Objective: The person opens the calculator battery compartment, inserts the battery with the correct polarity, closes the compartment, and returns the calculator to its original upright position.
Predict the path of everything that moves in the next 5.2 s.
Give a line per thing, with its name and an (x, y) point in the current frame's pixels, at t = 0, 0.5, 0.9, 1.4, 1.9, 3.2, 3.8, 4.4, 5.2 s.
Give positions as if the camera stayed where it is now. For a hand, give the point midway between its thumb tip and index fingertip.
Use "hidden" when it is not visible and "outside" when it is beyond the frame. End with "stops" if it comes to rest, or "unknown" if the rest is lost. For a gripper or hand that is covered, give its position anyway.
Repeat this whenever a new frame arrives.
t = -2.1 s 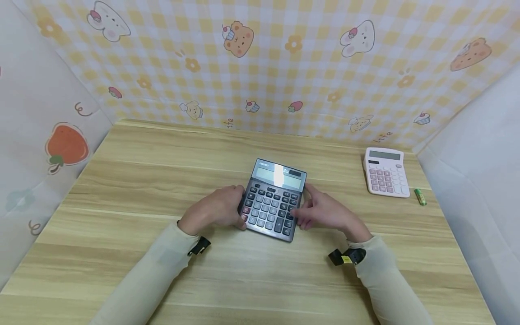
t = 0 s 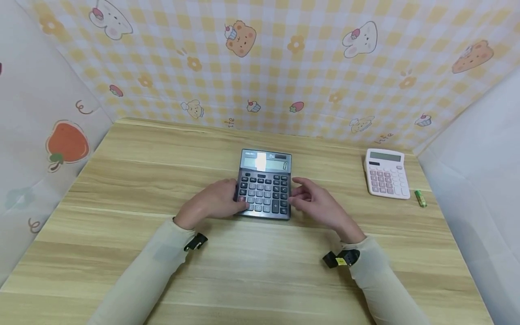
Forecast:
dark gray calculator: (264, 184) (253, 173) stops
pale pink calculator: (388, 174) (388, 174) (388, 174) (388, 174) (388, 174) (390, 173) (379, 175) (360, 176) (334, 188)
left hand: (240, 199) (235, 187) (229, 183) (228, 179) (247, 174) (361, 164) (357, 169) (340, 174) (313, 187)
right hand: (288, 189) (273, 186) (271, 186) (286, 179) (338, 159) (407, 160) (392, 164) (374, 169) (347, 176)

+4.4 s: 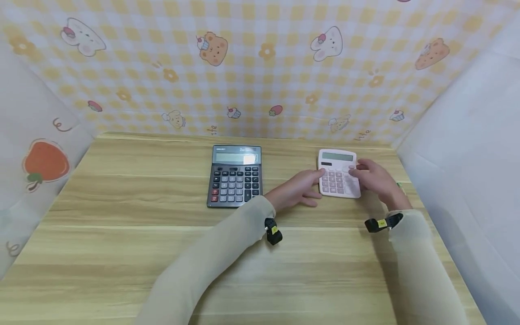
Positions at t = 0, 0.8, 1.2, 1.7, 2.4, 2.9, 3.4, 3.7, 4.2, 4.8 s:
pale pink calculator: (339, 173) (314, 186) (304, 194) (296, 198) (296, 198) (296, 197) (296, 190) (297, 187) (297, 183) (296, 181)
left hand: (320, 172) (294, 186) (282, 195) (275, 205) (277, 223) (277, 213) (275, 201) (276, 200) (277, 197) (278, 195)
right hand: (353, 165) (327, 174) (317, 178) (308, 179) (309, 177) (311, 176) (314, 172) (316, 169) (320, 166) (319, 162)

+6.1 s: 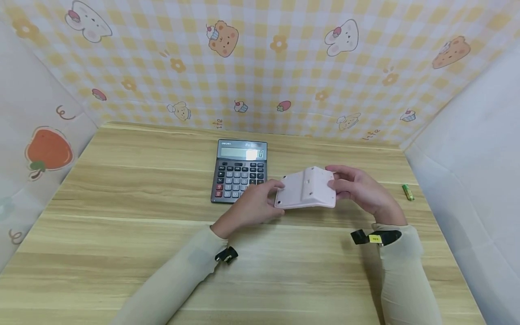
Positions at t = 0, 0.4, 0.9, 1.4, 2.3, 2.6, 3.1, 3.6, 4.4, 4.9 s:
right hand: (325, 177) (325, 180) (322, 184) (319, 186) (317, 185) (317, 185) (316, 185) (316, 186) (312, 185) (311, 186)

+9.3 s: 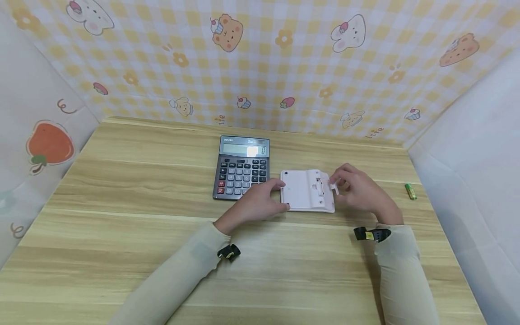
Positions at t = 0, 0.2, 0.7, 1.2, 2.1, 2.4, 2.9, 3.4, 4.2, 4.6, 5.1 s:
right hand: (334, 192) (335, 193) (338, 194) (339, 195) (344, 188) (362, 182) (401, 181) (418, 188) (411, 194) (408, 194) (405, 193)

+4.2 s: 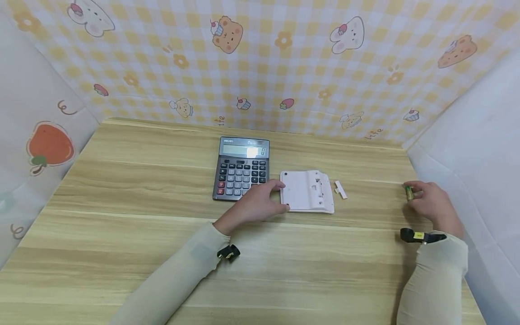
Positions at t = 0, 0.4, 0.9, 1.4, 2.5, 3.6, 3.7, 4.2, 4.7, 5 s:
green and gold battery: (409, 193) (407, 193) (405, 193) (404, 192) (372, 181) (347, 182) (343, 182) (332, 185) (324, 185) (324, 185)
right hand: (411, 195) (407, 195) (404, 194) (405, 195) (368, 183) (343, 185) (340, 185) (329, 188) (321, 187) (322, 187)

